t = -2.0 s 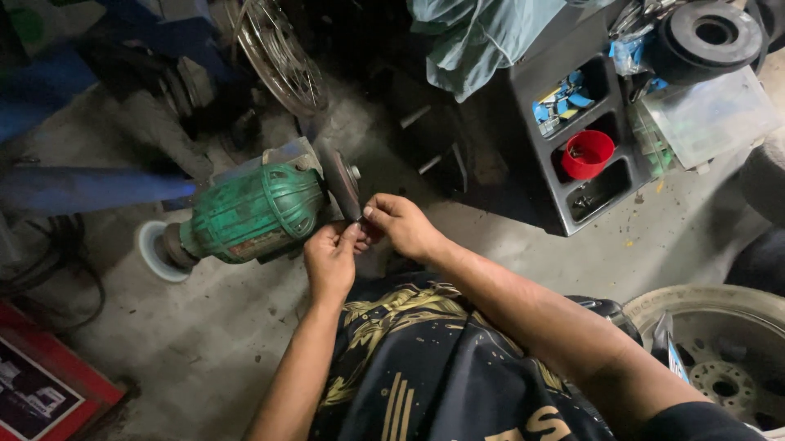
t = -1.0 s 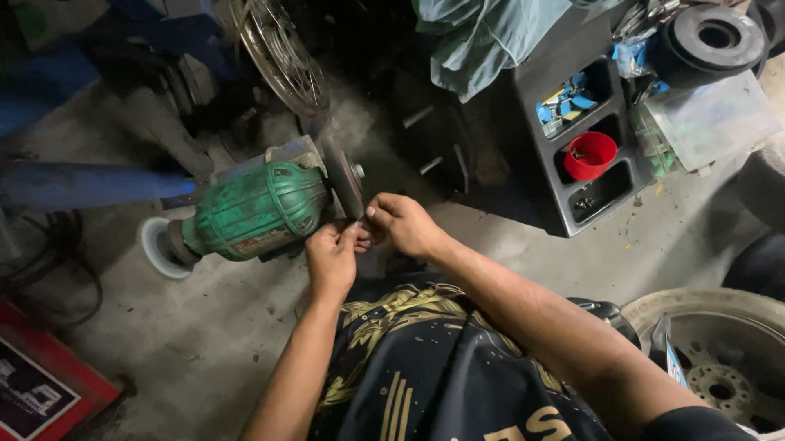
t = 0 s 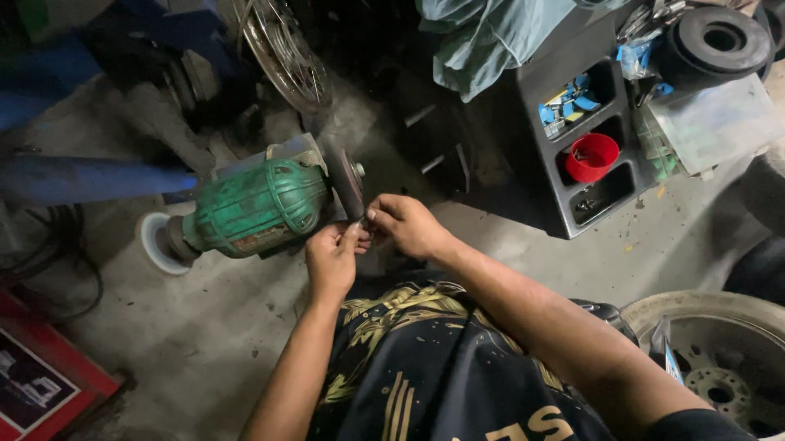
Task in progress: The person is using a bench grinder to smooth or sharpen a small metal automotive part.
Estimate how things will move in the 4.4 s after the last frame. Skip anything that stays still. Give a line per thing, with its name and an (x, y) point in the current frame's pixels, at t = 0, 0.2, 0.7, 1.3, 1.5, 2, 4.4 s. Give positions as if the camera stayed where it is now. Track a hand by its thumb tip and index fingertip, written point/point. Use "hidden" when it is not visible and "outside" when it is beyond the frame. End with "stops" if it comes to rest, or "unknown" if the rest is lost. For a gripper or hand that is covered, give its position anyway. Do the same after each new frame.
small metal part: (364, 220) (362, 219) (364, 218) (364, 220) (361, 219) hidden (459, 228)
left hand: (355, 224)/(362, 230) (354, 226)/(361, 231) (357, 226)/(361, 229) (355, 225)/(361, 230) (354, 225)/(360, 228) (331, 284)/(337, 298) (447, 226)/(448, 228)
right hand: (368, 214)/(369, 221) (366, 211)/(368, 220) (367, 210)/(369, 222) (366, 214)/(369, 223) (365, 209)/(367, 223) (469, 247)/(465, 247) (472, 219)/(468, 216)

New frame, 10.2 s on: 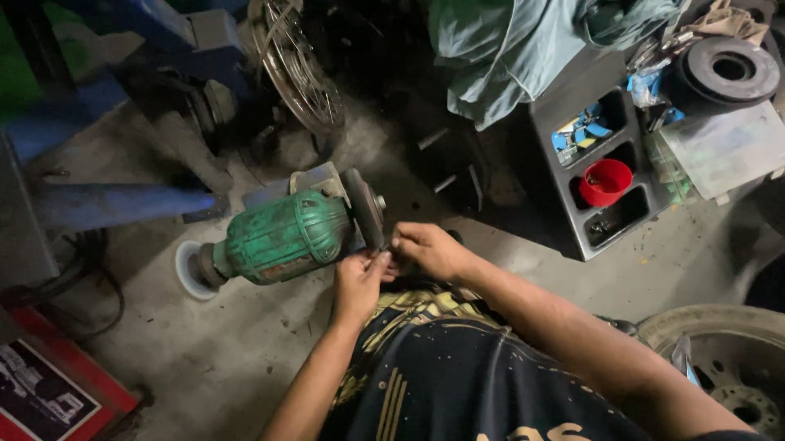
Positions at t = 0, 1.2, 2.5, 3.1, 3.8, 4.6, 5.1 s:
small metal part: (389, 247) (462, 245) hidden (475, 269) (473, 253) (450, 226) (449, 223)
left hand: (387, 255)/(394, 258) (402, 258)/(401, 256) (396, 196)/(390, 187) (463, 269)/(463, 264) (462, 253)/(463, 254) (443, 230)/(445, 227) (442, 227)/(445, 226)
right hand: (395, 244)/(399, 253) (460, 246)/(462, 245) (534, 308)/(529, 300) (489, 263)/(487, 261) (481, 255)/(482, 262) (457, 223)/(455, 233) (454, 219)/(453, 232)

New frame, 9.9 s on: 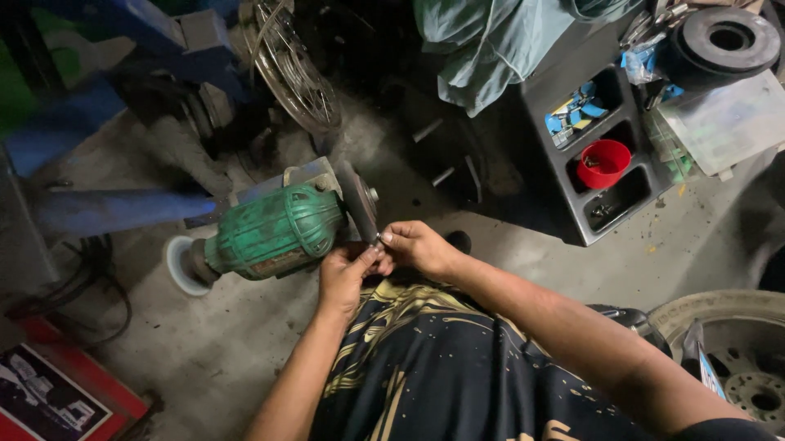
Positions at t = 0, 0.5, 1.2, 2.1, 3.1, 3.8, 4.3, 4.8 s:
right hand: (385, 233)/(379, 249) (382, 233)/(376, 250) (379, 244)/(381, 245) (378, 240)/(377, 244) (384, 228)/(380, 245) (604, 187)/(599, 177) (621, 179)/(629, 168) (588, 168)/(603, 165)

